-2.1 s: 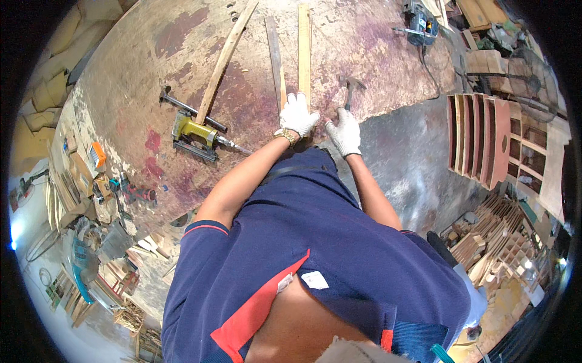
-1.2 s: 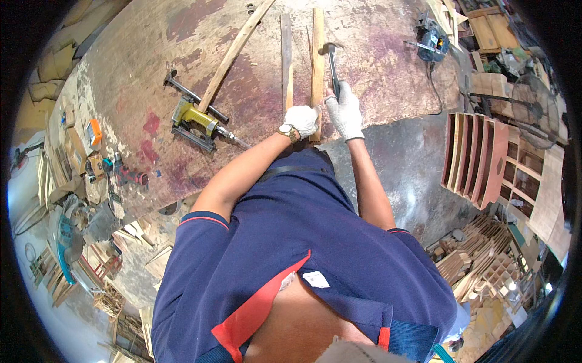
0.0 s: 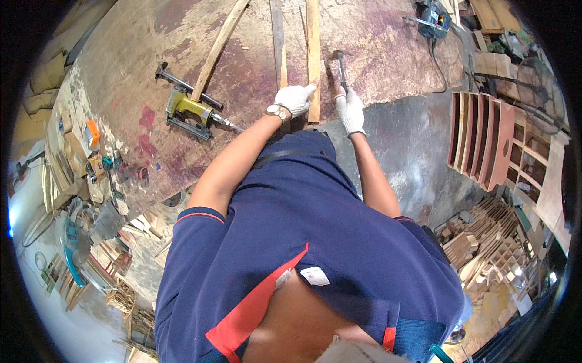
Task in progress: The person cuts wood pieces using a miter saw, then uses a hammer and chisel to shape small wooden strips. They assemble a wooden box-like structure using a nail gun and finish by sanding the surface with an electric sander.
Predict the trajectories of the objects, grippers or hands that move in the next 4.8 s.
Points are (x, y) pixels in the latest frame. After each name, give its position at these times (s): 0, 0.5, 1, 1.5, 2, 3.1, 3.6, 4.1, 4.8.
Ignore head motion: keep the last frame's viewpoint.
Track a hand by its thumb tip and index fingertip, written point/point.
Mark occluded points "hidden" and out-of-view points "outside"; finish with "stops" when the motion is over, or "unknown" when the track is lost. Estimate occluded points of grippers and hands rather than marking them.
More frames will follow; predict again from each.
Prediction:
black-handled claw hammer: (342, 73) (354, 63) (362, 61) (362, 61) (362, 61) (362, 61) (362, 61) hidden hidden
narrow light wooden strip: (314, 54) (313, 53) (314, 46) (284, 50) (287, 62) (380, 128) (420, 170) (427, 206) (366, 262)
curved light wooden strip: (216, 47) (216, 47) (224, 32) (249, 41) (283, 56) (401, 162) (434, 198) (436, 225) (376, 273)
grey-brown wooden strip: (279, 53) (279, 53) (279, 53) (279, 55) (295, 68) (396, 161) (434, 200) (439, 227) hidden
left hand: (309, 100)/(318, 81) (306, 100)/(317, 81) (233, 69)/(218, 61) (243, 77)/(247, 71) (279, 115)/(280, 104) (388, 109)/(384, 98) (425, 165)/(423, 157) (432, 209)/(432, 199) (421, 207)/(426, 196)
right hand: (339, 89)/(341, 94) (348, 78)/(353, 83) (305, 94)/(322, 80) (277, 112)/(291, 81) (283, 103)/(289, 94) (360, 177)/(364, 171) (391, 202)/(388, 202) (392, 221)/(394, 223) (374, 253)/(370, 249)

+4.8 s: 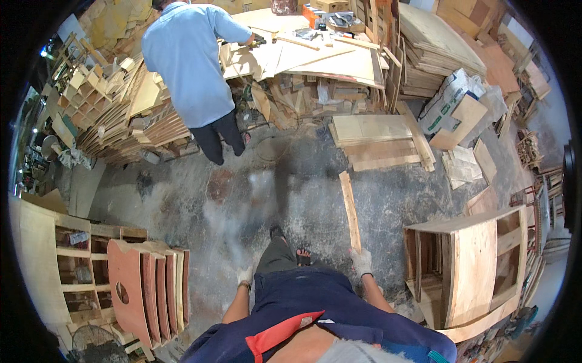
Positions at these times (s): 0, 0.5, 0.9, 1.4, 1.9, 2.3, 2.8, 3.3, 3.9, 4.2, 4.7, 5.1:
narrow light wooden strip: (350, 213) (352, 125) (341, 93) (333, 64) (321, 57) (313, 53) (289, 29) (293, 34) (293, 34) hidden hidden hidden
curved light wooden strip: (350, 213) (352, 125) (341, 93) (333, 64) (321, 57) (313, 53) (284, 32) (289, 37) (289, 37) hidden hidden hidden
flat pale wooden slat: hidden (271, 62) (271, 62) (271, 62) (264, 59) (272, 61) (273, 68) (273, 68) (273, 68) (254, 95) (275, 267) (290, 326)
left hand: (253, 263)/(241, 265) (249, 224)/(243, 229) (257, 115)/(251, 112) (260, 85)/(256, 77) (266, 80)/(260, 79) (274, 83)/(263, 75) (281, 183)/(271, 198) (359, 194)/(357, 212) (335, 216)/(333, 229) (329, 229)/(328, 235) (359, 222)/(362, 221) (354, 309)/(358, 313)
right hand: (349, 249)/(352, 255) (338, 159)/(339, 168) (324, 121)/(326, 128) (332, 85)/(336, 92) (326, 72)/(329, 76) (322, 66)/(326, 70) (287, 35)/(291, 30) (274, 41)/(275, 38) (277, 53)/(276, 57) (256, 113)/(259, 118) (274, 251)/(280, 249) (293, 321)/(292, 315)

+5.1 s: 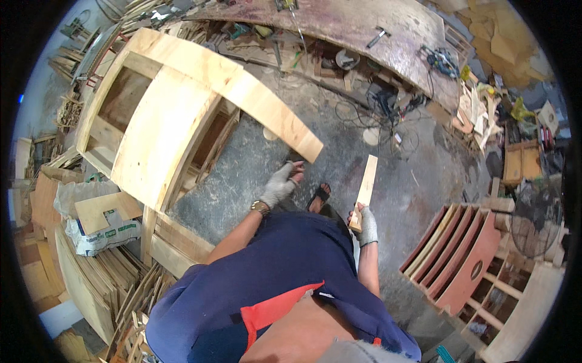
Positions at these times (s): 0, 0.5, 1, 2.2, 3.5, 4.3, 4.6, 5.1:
flat pale wooden slat: (365, 191) (322, 109) (248, 53) hidden hidden hidden hidden hidden
yellow pneumatic nail gun: (287, 4) (287, 4) (287, 4) hidden (300, 10) outside (135, 13) (128, 19)
long thin flexible plywood strip: (232, 80) (203, 77) (173, 59) (173, 59) (173, 59) (176, 61) (177, 64) (183, 68)
left hand: (298, 176)/(297, 165) (274, 132)/(268, 129) (284, 157)/(281, 157) (253, 112)/(255, 118) (311, 126)/(311, 128) (200, 68)/(179, 83) (206, 63)/(177, 79) (205, 63)/(178, 77)
right hand: (359, 202)/(355, 205) (331, 124)/(332, 129) (266, 55)/(265, 60) outside (299, 18)/(300, 21) (171, 1)/(167, 2) (139, 19)/(133, 25) (122, 23)/(122, 32)

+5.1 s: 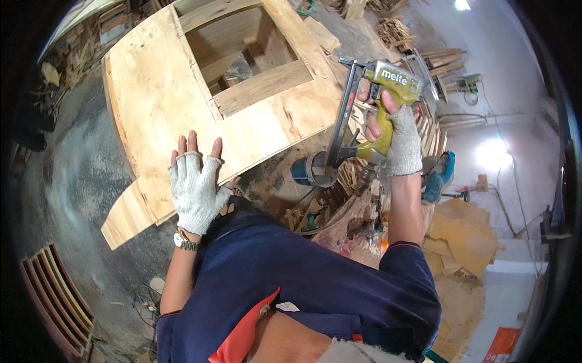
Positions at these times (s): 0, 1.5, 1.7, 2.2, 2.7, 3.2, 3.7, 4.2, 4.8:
yellow pneumatic nail gun: (380, 102) (316, 89) (297, 92) (271, 98) (248, 107) (272, 126) (337, 139) (339, 143) (315, 151)
long thin flexible plywood strip: (223, 150) (213, 174) (210, 174) (208, 173) (204, 174) (202, 169) (216, 162) (215, 162) (207, 169)
right hand: (387, 91)/(371, 87) (309, 106)/(314, 88) (294, 111)/(297, 92) (266, 122)/(275, 99) (256, 129)/(256, 105) (277, 149)/(282, 121) (331, 156)/(338, 140) (334, 161)/(341, 146) (308, 175)/(316, 156)

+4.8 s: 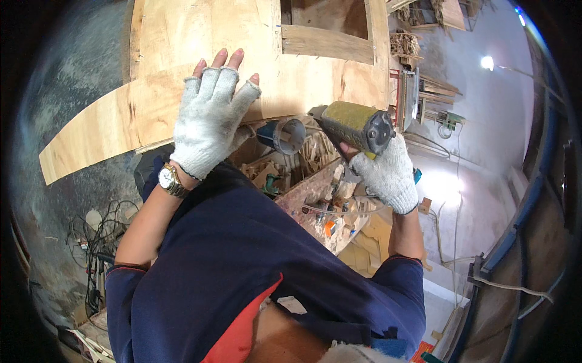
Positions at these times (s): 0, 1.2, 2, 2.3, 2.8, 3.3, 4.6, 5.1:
yellow pneumatic nail gun: (356, 130) (331, 85) (322, 111) (379, 112) (388, 115) (402, 104) (390, 111) (401, 100)
long thin flexible plywood strip: (209, 98) (191, 100) (195, 98) (214, 93) (154, 98) (190, 82) (372, 57) (198, 31)
left hand: (241, 126)/(257, 77) (246, 126)/(260, 77) (240, 124)/(245, 75) (85, 163)/(85, 167) (146, 137)/(147, 110) (183, 99)/(146, 106) (314, 89)/(318, 72) (233, 79)/(222, 50)
right hand: (342, 150)/(350, 134) (323, 115)/(330, 96) (330, 141)/(336, 115) (367, 116)/(374, 104) (384, 117)/(382, 109) (404, 106)/(396, 95) (397, 100)/(386, 104) (400, 101)/(397, 93)

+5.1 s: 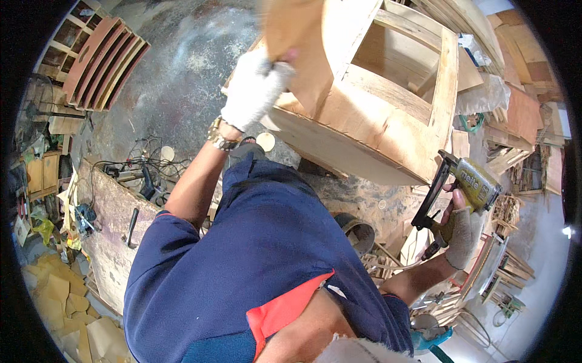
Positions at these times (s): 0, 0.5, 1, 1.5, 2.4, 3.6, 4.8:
yellow pneumatic nail gun: (459, 192) (460, 195) (460, 197) (458, 188) (437, 191) (362, 121) (249, 307)
long thin flexible plywood strip: (296, 45) (255, 36) (419, 124) (399, 35) (301, 22) (312, 16) (318, 7)
left hand: (290, 66)/(296, 52) (290, 59)/(286, 80) (397, 128)/(396, 119) (372, 56)/(367, 50) (303, 23)/(302, 30) (329, 18)/(319, 37) (329, 12)/(317, 35)
right hand: (456, 189)/(457, 184) (455, 191)/(458, 186) (456, 194)/(461, 187) (448, 187)/(458, 177) (420, 193)/(435, 192) (339, 123)/(360, 129) (248, 301)/(253, 310)

